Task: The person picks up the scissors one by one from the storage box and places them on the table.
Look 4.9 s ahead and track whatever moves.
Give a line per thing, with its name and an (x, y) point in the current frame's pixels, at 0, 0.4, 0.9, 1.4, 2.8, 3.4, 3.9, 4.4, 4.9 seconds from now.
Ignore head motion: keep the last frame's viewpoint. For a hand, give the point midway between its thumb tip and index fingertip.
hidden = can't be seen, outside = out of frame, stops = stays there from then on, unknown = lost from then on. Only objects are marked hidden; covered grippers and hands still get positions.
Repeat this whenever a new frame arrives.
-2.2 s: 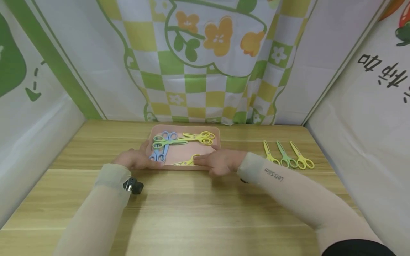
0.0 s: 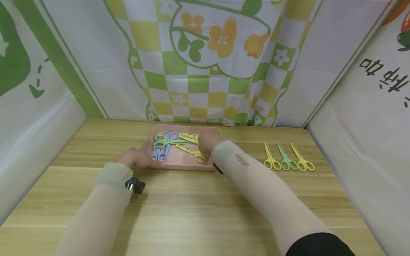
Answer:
yellow plastic scissors: (193, 140) (192, 140) (194, 142) (195, 143) (199, 138) (244, 136) (249, 153) (248, 159) (251, 159)
right hand: (202, 149) (198, 148) (204, 151) (202, 141) (209, 139) (251, 137) (253, 153) (246, 156) (246, 158)

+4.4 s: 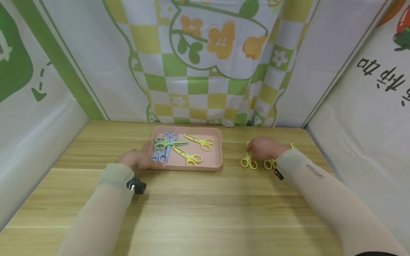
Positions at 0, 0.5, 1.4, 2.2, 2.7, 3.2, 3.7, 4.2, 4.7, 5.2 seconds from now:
yellow plastic scissors: (188, 156) (188, 156) (188, 156) (184, 154) (190, 155) (190, 155) (190, 155) (190, 155) (190, 155) (197, 149)
right hand: (246, 156) (245, 158) (244, 150) (185, 165) (189, 152) (197, 149) (198, 153) (196, 154) (196, 150) (206, 149)

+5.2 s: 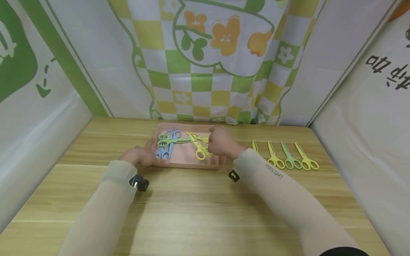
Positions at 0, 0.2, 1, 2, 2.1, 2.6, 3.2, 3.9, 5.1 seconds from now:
yellow plastic scissors: (200, 147) (210, 147) (243, 187) (261, 196) (269, 196) (304, 196) (320, 194) stops
right hand: (209, 148) (216, 151) (249, 186) (257, 202) (264, 201) (297, 203) (314, 199) (309, 193) (210, 142)

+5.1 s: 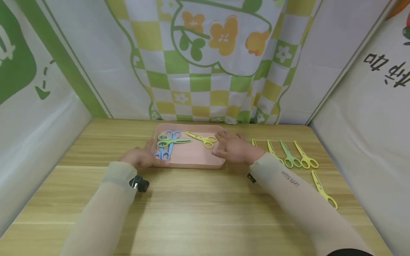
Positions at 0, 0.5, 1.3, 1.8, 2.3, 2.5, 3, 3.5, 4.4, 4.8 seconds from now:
yellow plastic scissors: (203, 139) (202, 141) (203, 146) (202, 147) (204, 148) (203, 148) (205, 146) (212, 143) (240, 164) (239, 182)
right hand: (209, 141) (199, 154) (207, 143) (207, 148) (207, 151) (207, 152) (210, 148) (218, 145) (247, 164) (245, 181)

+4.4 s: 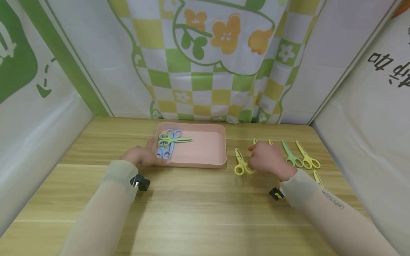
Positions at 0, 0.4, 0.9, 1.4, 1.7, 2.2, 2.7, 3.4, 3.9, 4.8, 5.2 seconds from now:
yellow plastic scissors: (242, 164) (241, 182) (240, 184) (264, 196) (285, 195) (296, 193) stops
right hand: (249, 164) (246, 181) (235, 186) (257, 200) (275, 199) (287, 195) (287, 194) (287, 193) (254, 171) (161, 155) (160, 146)

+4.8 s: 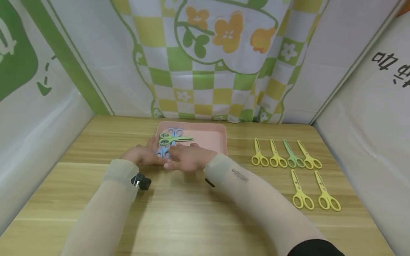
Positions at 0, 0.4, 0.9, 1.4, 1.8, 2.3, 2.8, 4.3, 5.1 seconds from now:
green plastic scissors: (173, 139) (167, 140) (170, 140) (182, 149) (187, 146) (191, 148) (194, 147) (255, 172) (251, 192)
right hand: (161, 154) (161, 145) (168, 146) (177, 151) (190, 147) (195, 150) (199, 147) (258, 175) (250, 193)

